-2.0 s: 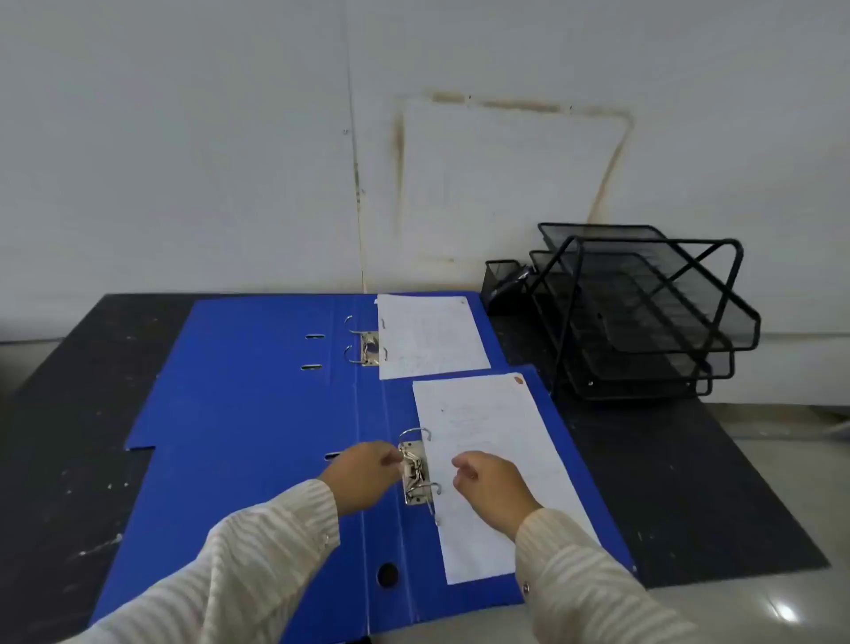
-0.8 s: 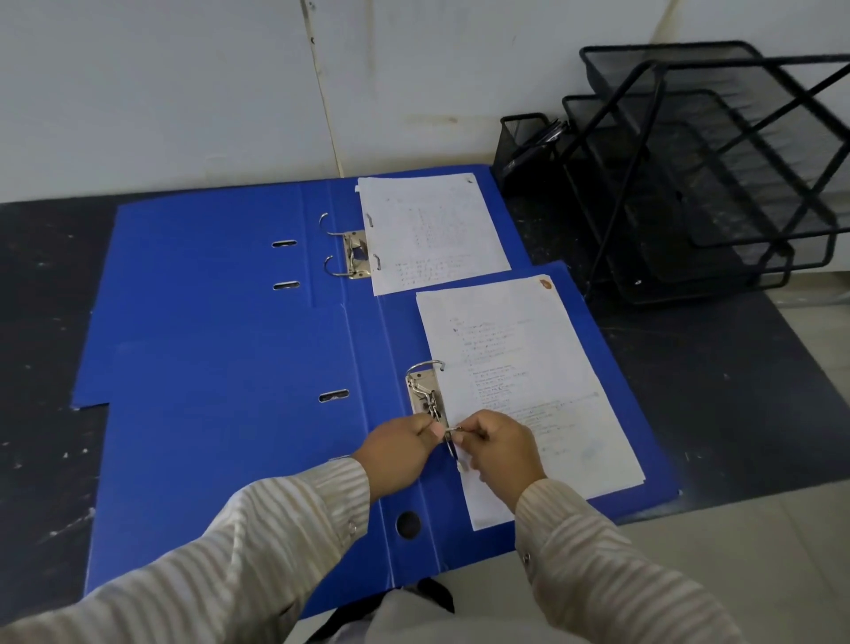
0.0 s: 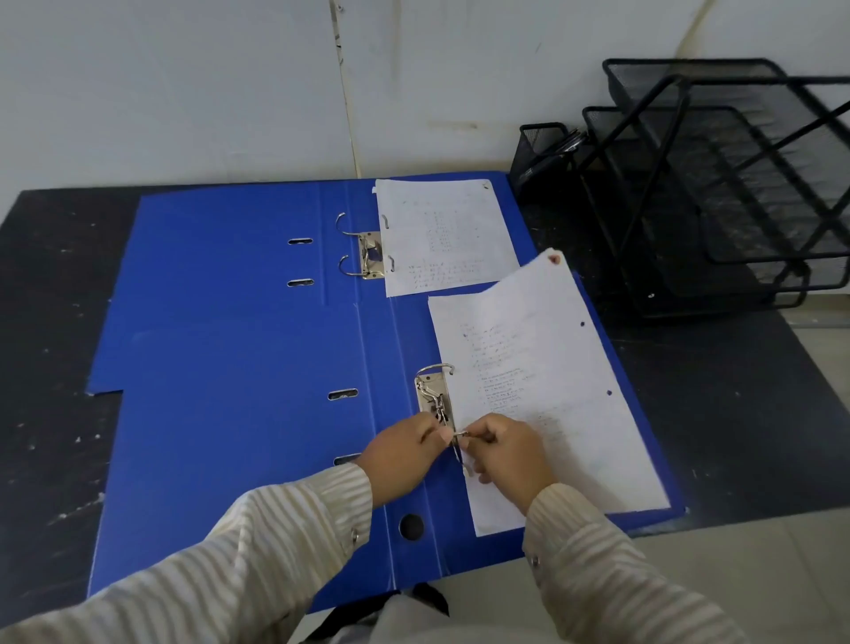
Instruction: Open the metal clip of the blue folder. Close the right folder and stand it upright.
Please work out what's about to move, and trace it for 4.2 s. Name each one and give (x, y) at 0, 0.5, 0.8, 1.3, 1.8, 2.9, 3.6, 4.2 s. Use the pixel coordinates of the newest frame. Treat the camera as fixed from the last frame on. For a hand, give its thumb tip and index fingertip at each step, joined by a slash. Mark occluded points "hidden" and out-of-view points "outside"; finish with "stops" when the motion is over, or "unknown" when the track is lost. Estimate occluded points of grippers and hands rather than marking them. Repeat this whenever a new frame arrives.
blue lever arch binder: (385, 436) (385, 436) (385, 436) (385, 436) (385, 436) (383, 450) (392, 535) (515, 438)
left hand: (449, 426)/(437, 443) (426, 360)/(434, 381) (429, 360)/(433, 379) (373, 400)/(365, 380) (240, 487)/(230, 465) (53, 562)/(77, 542) outside/(90, 545) (472, 571)/(458, 513)
right hand: (467, 439)/(463, 443) (451, 378)/(448, 365) (445, 371)/(450, 368) (479, 404)/(484, 381) (468, 446)/(473, 416) (445, 497)/(461, 445) (471, 503)/(480, 461) (577, 501)/(569, 451)

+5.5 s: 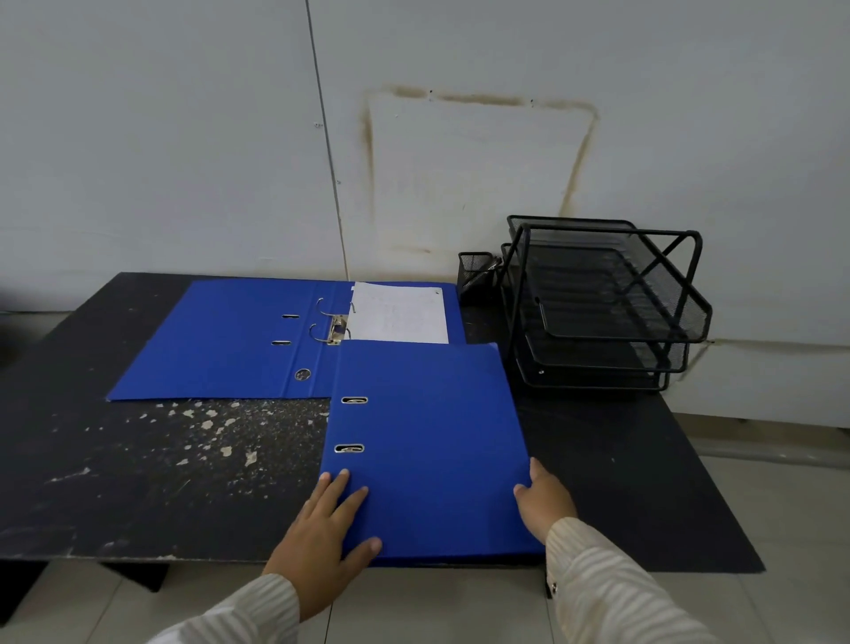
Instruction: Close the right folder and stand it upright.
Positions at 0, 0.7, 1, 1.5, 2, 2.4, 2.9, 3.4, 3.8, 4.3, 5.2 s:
left hand: (379, 535)/(363, 477) (365, 463)/(343, 420) (355, 420)/(338, 388) (355, 379)/(346, 377) (360, 385)/(344, 379) (355, 381)/(341, 376) (346, 400)/(335, 388) (344, 399)/(333, 390) (360, 385)/(342, 392) (359, 386)/(342, 391) (361, 420)/(334, 397)
right hand: (520, 481)/(532, 455) (421, 477)/(438, 443) (382, 445)/(396, 416) (367, 405)/(376, 387) (369, 405)/(377, 390) (363, 416)/(377, 387) (372, 458)/(382, 409) (371, 444)/(384, 409) (367, 426)/(373, 386) (367, 425)/(381, 389) (378, 462)/(387, 412)

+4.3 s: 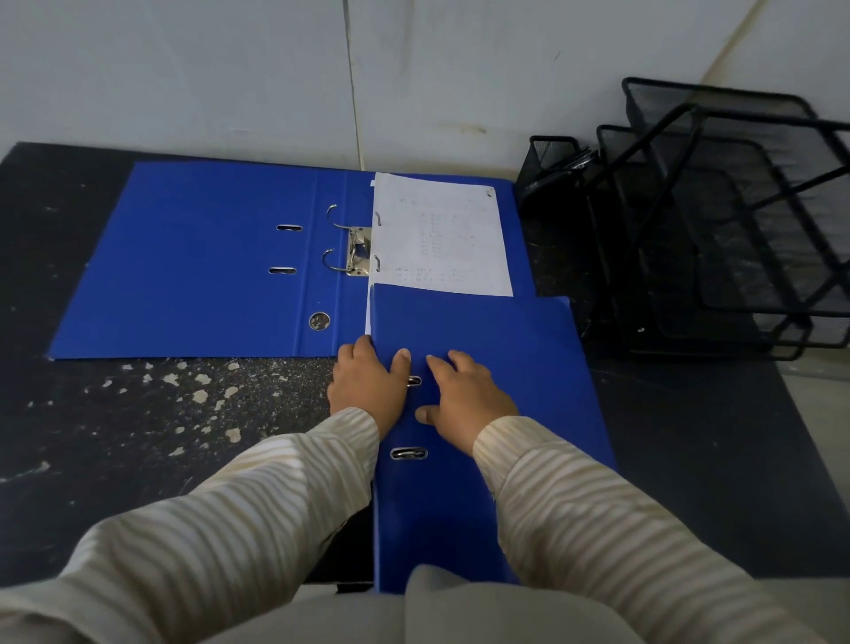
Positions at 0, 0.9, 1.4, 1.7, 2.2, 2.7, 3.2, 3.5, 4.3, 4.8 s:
left hand: (402, 348)/(376, 347) (408, 395)/(367, 358) (406, 391)/(371, 358) (424, 424)/(379, 382) (436, 427)/(361, 379) (424, 442)/(385, 384) (410, 364)/(384, 366) (417, 370)/(385, 364) (424, 417)/(382, 396) (435, 433)/(383, 404)
right hand: (418, 405)/(431, 350) (437, 454)/(441, 384) (430, 455)/(456, 390) (437, 456)/(463, 398) (440, 456)/(463, 400) (438, 453)/(445, 411) (422, 404)/(435, 361) (421, 405)/(434, 363) (430, 430)/(453, 387) (440, 462)/(465, 414)

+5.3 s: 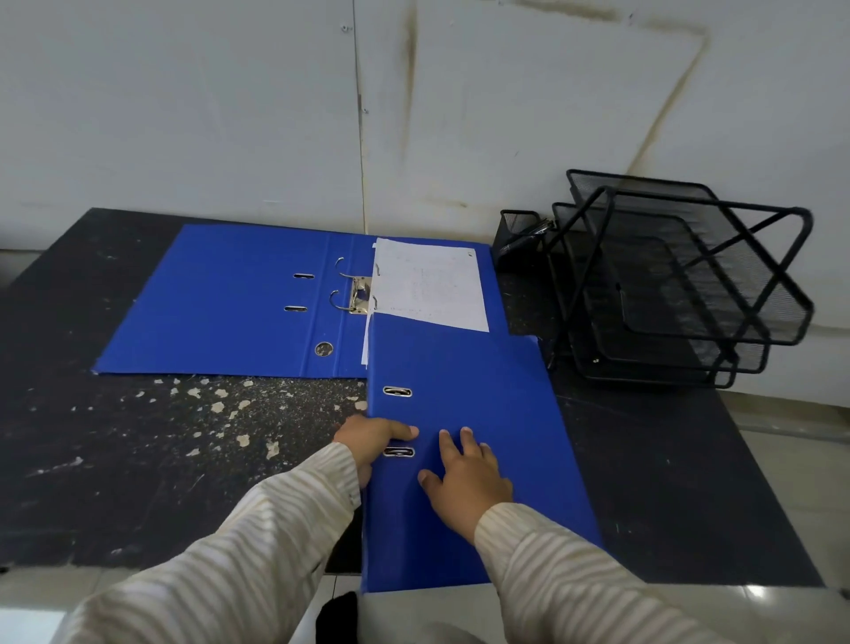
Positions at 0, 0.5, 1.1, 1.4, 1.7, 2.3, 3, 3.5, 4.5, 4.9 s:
blue lever arch binder: (471, 445) (477, 450) (437, 417) (389, 396) (396, 402) (395, 420) (358, 410) (356, 400) (32, 219) outside
left hand: (420, 437)/(405, 431) (406, 435)/(409, 418) (360, 437)/(359, 380) (312, 450)/(307, 368) (305, 490)/(301, 393) (301, 508)/(324, 414) (297, 527)/(320, 455) (306, 551)/(336, 464) (31, 339)/(32, 280) outside
right hand: (421, 466)/(444, 426) (427, 459)/(449, 422) (324, 458)/(410, 396) (283, 459)/(370, 398) (280, 481)/(377, 430) (275, 488)/(386, 439) (266, 510)/(347, 427) (279, 508)/(371, 424) outside/(33, 245) outside

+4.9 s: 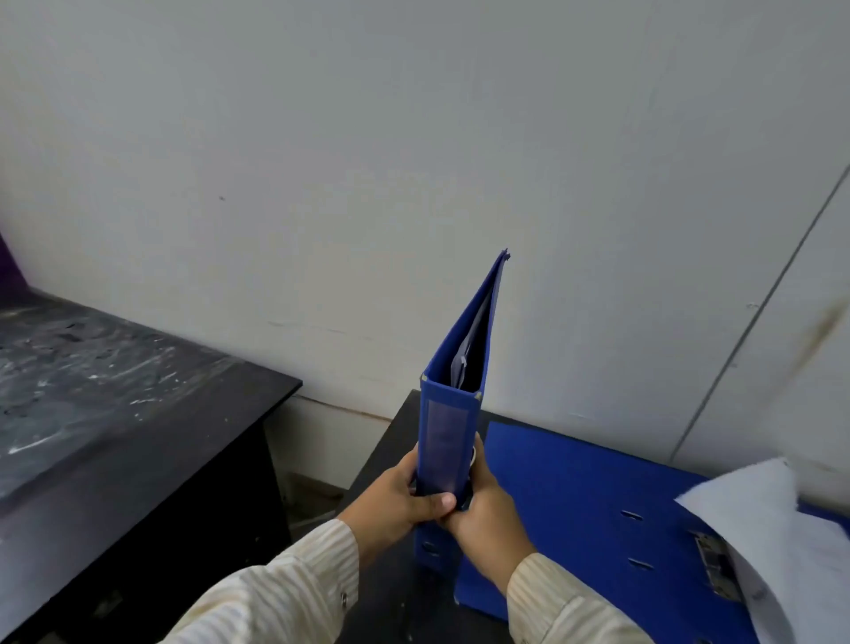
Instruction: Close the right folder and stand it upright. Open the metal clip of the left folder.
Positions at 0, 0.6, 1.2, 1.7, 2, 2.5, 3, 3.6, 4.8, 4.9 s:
blue lever arch binder: (458, 412) (447, 405) (456, 398) (458, 397) (457, 396) (455, 392) (433, 394) stops
left hand: (462, 503)/(451, 449) (438, 467)/(433, 426) (448, 455)/(437, 408) (444, 455)/(436, 410) (441, 460)/(433, 412) (439, 467)/(405, 424) (468, 522)/(456, 512) (658, 613)/(643, 607) (718, 568)/(736, 584) (726, 573)/(746, 595)
right hand: (427, 495)/(457, 426) (412, 465)/(439, 413) (426, 457)/(444, 409) (428, 455)/(447, 409) (428, 459)/(441, 411) (424, 465)/(453, 420) (469, 509)/(486, 465) (692, 608)/(685, 576) (798, 627)/(758, 589) (798, 626)/(758, 589)

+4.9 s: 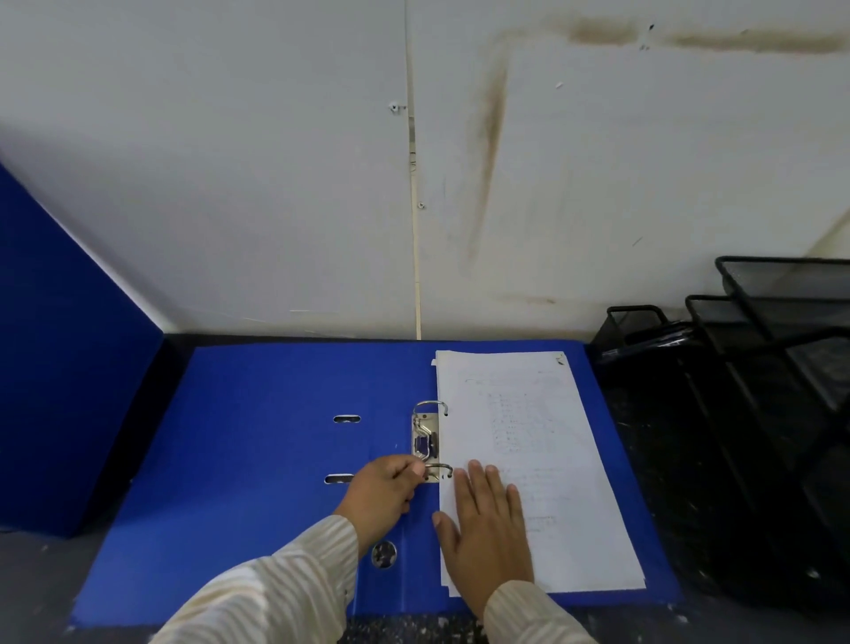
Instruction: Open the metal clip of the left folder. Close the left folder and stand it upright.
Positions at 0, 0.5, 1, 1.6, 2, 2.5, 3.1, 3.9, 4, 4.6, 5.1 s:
blue lever arch binder: (388, 467) (388, 467) (388, 467) (388, 467) (388, 467) (388, 467) (388, 467) (400, 461) (406, 454) (418, 471) (476, 457)
left hand: (416, 461)/(428, 481) (426, 452)/(426, 479) (432, 454)/(432, 472) (433, 464)/(420, 463) (359, 518)/(351, 504) (222, 572)/(208, 542) (139, 556)/(106, 530) (112, 524)/(119, 533) (103, 516)/(107, 520) (103, 468)/(149, 447) (437, 481)/(442, 424)
right hand: (447, 514)/(460, 457) (450, 477)/(449, 479) (453, 480)/(452, 480) (452, 477)/(446, 458) (424, 531)/(432, 492) (313, 592)/(330, 536) (236, 582)/(269, 523) (233, 565)/(269, 517) (229, 551)/(266, 511) (173, 500)/(165, 499) (464, 493)/(447, 420)

